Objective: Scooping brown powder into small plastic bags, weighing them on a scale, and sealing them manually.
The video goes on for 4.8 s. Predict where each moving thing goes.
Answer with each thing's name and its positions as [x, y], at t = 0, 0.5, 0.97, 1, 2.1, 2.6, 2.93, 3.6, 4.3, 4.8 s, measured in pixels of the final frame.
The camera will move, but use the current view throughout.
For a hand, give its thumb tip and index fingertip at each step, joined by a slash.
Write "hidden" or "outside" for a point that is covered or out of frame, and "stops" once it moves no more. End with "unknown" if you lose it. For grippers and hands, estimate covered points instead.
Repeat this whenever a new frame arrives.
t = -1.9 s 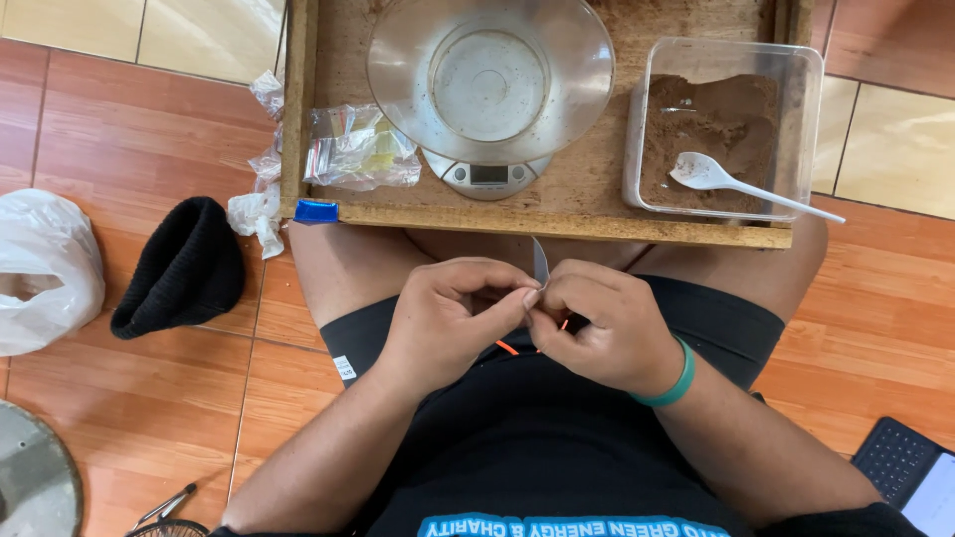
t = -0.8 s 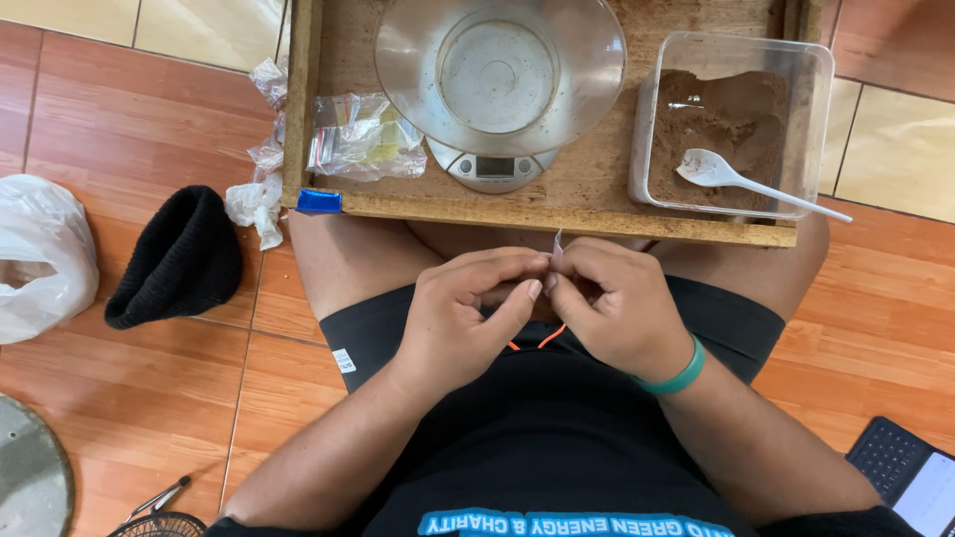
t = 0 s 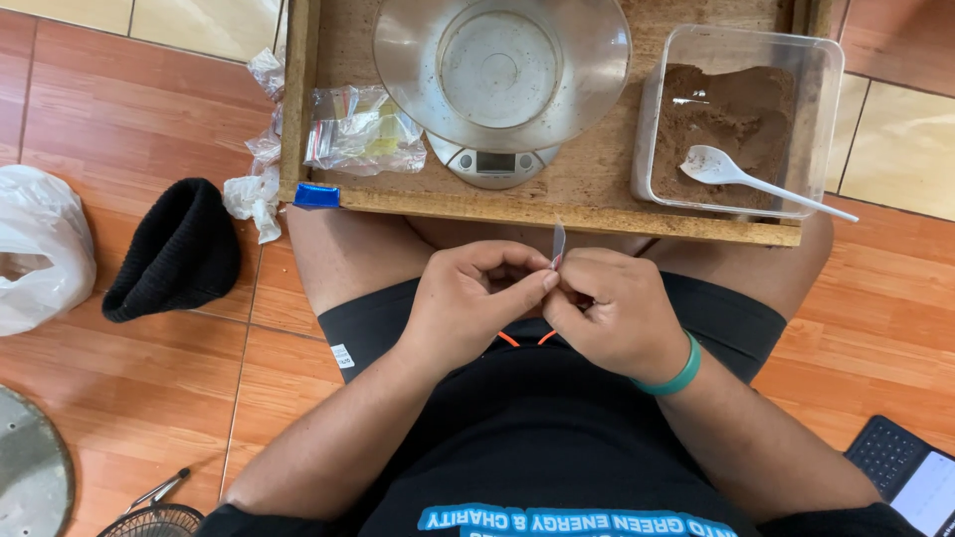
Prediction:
small clear zip bag: [558, 249] [543, 257] [548, 247] [549, 248] [536, 276] [528, 282] [537, 291] [545, 354] [532, 301] [537, 297]
left hand: [545, 272]/[545, 259] [536, 263]/[540, 267] [528, 263]/[528, 276] [528, 263]/[529, 275] [524, 276]/[514, 297] [529, 271]/[523, 302] [525, 281]/[520, 305] [545, 295]/[549, 294] [544, 331]/[549, 321] [566, 327]/[559, 290]
right hand: [549, 269]/[581, 316] [535, 277]/[569, 320] [537, 273]/[546, 285] [538, 272]/[545, 285] [550, 277]/[563, 284] [531, 304]/[527, 299] [535, 309]/[527, 315] [532, 340]/[540, 336] [557, 301]/[553, 301] [567, 312]/[570, 312]

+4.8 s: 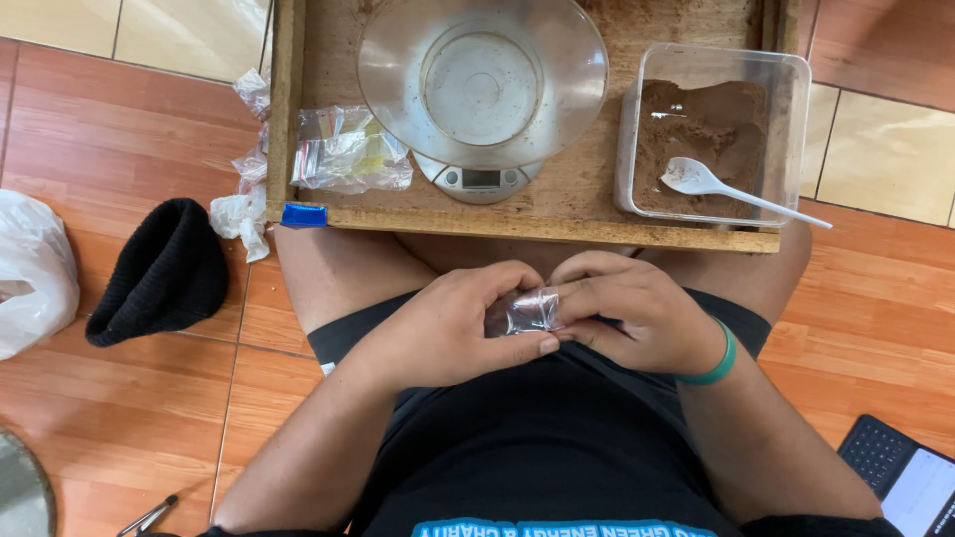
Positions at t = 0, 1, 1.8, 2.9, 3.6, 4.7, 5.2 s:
small clear zip bag: [525, 312] [537, 301] [538, 274] [548, 254] [557, 247] [636, 214] [672, 188]
white plastic spoon: [728, 189] [728, 189] [730, 188] [712, 152] [791, 185] [817, 179] [791, 179]
left hand: [554, 341]/[547, 304] [565, 327]/[566, 298] [563, 307]/[549, 265] [578, 286]/[559, 227] [586, 276]/[573, 217] [665, 243]/[636, 199] [698, 220]/[668, 184]
right hand: [555, 326]/[558, 325] [566, 299]/[541, 287] [758, 190]/[756, 183] [740, 151]/[720, 148] [821, 194]/[818, 197] [849, 188]/[854, 187] [836, 186]/[831, 187]

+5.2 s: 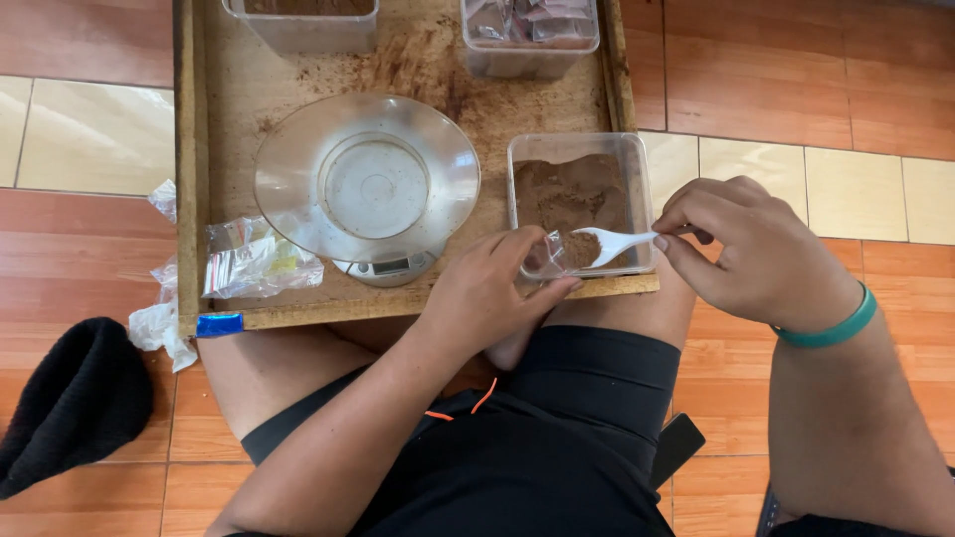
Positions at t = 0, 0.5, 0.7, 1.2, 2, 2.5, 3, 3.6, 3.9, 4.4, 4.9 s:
small clear zip bag: [546, 257] [557, 252] [562, 245] [551, 239] [546, 250] [491, 291] [468, 299] [457, 305] [458, 306] [476, 303] [492, 296]
white plastic spoon: [634, 239] [619, 230] [604, 228] [572, 235] [569, 234] [603, 220] [583, 222] [629, 230] [649, 233] stops
left hand: [571, 281]/[544, 253] [580, 282]/[550, 243] [590, 277]/[557, 234] [588, 262]/[554, 225] [583, 253]/[535, 255] [526, 299]/[497, 279] [502, 310]/[476, 290] [487, 316]/[470, 303] [488, 317]/[467, 307] [505, 317]/[482, 303] [523, 309]/[496, 276]
right hand: [670, 239]/[667, 241] [644, 223]/[668, 228] [637, 219]/[642, 213] [633, 218]/[600, 218] [622, 236]/[633, 237] [621, 227]/[625, 216] [595, 224]/[603, 224] [657, 234]/[651, 236] [671, 240]/[670, 245] [671, 240]/[672, 245] [673, 237]/[674, 235]

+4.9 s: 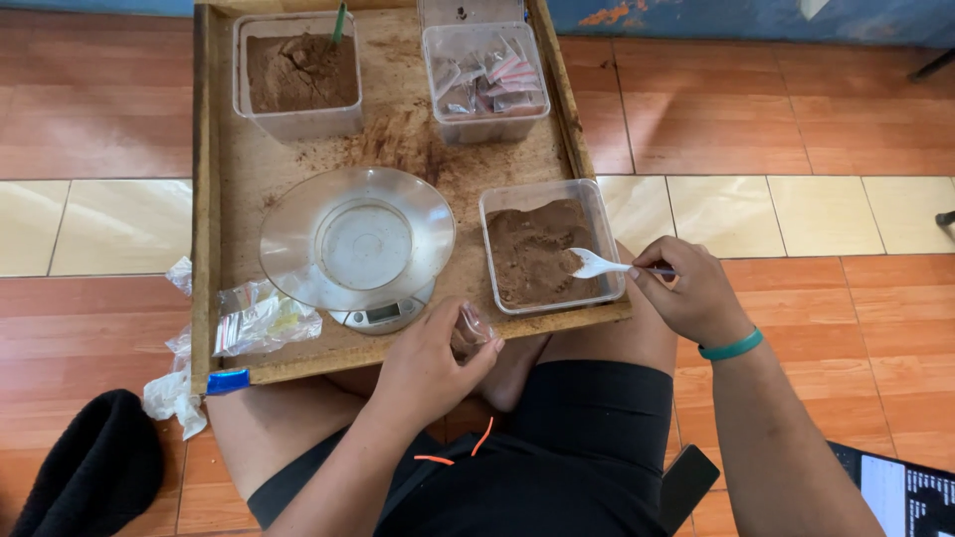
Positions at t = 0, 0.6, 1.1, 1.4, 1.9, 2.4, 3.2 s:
small clear zip bag: [470, 331] [510, 296] [515, 288] [517, 284] [499, 284] [448, 332] [490, 318]
white plastic spoon: [619, 267] [608, 265] [586, 264] [568, 256] [539, 258] [553, 268] [596, 266]
left hand: [499, 341]/[473, 313] [529, 319]/[504, 280] [536, 307]/[514, 277] [538, 299]/[504, 290] [520, 292]/[491, 285] [479, 341]/[455, 325] [519, 330]/[492, 304]
right hand: [634, 266]/[635, 263] [638, 266]/[634, 261] [612, 259]/[616, 256] [593, 243]/[611, 251] [565, 251]/[586, 268] [569, 273]/[578, 265] [625, 265]/[627, 258]

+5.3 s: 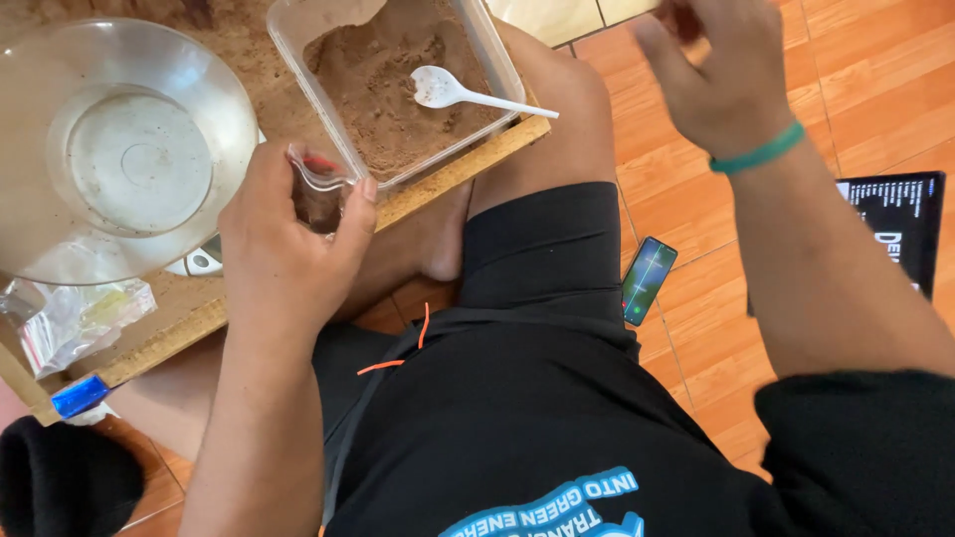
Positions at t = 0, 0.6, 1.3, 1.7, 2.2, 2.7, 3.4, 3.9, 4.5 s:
small clear zip bag: [321, 191] [328, 201] [315, 210] [338, 203] [232, 209] [137, 187] [170, 222] [170, 222] [177, 218]
left hand: [362, 185]/[323, 185] [357, 205]/[324, 195] [345, 209]/[307, 209] [358, 221]/[328, 202] [227, 217]/[178, 199] [118, 250]/outside [113, 371]/[81, 362] [78, 299]/[86, 302] [144, 254]/[152, 229]
right hand: [643, 19]/[670, 37] [625, 277]/[660, 284] [627, 279]/[665, 250] [647, 159]/[686, 116] [214, 242]/[206, 230] [107, 185]/[116, 183] [224, 228]/[181, 195] [499, 73]/[498, 57] [439, 184]/[433, 169]

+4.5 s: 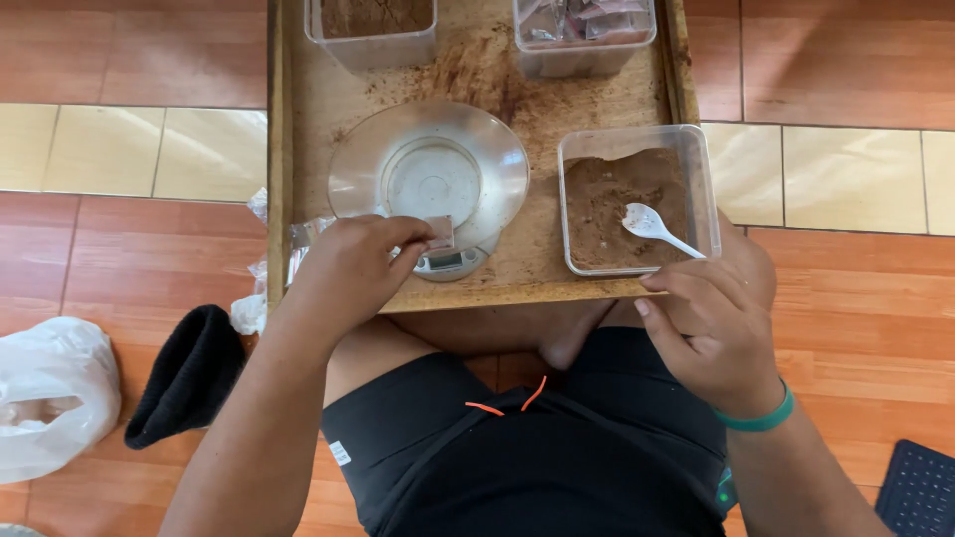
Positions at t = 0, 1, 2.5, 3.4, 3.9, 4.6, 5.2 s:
small clear zip bag: [437, 234] [475, 270] [490, 314] [498, 348] [528, 340] [532, 308] [524, 303]
white plastic spoon: [668, 237] [668, 237] [668, 237] [668, 237] [668, 237] [658, 227] [632, 231]
left hand: [416, 248]/[428, 235] [481, 306]/[471, 287] [490, 321]/[482, 297] [507, 319]/[518, 294] [549, 367]/[548, 346] [559, 330]/[541, 283] [544, 321]/[527, 275]
right hand: [641, 294]/[645, 283] [478, 282]/[473, 277] [507, 311]/[494, 309] [512, 348]/[528, 346] [549, 339]/[554, 339] [673, 239]/[685, 235] [642, 232]/[647, 225]

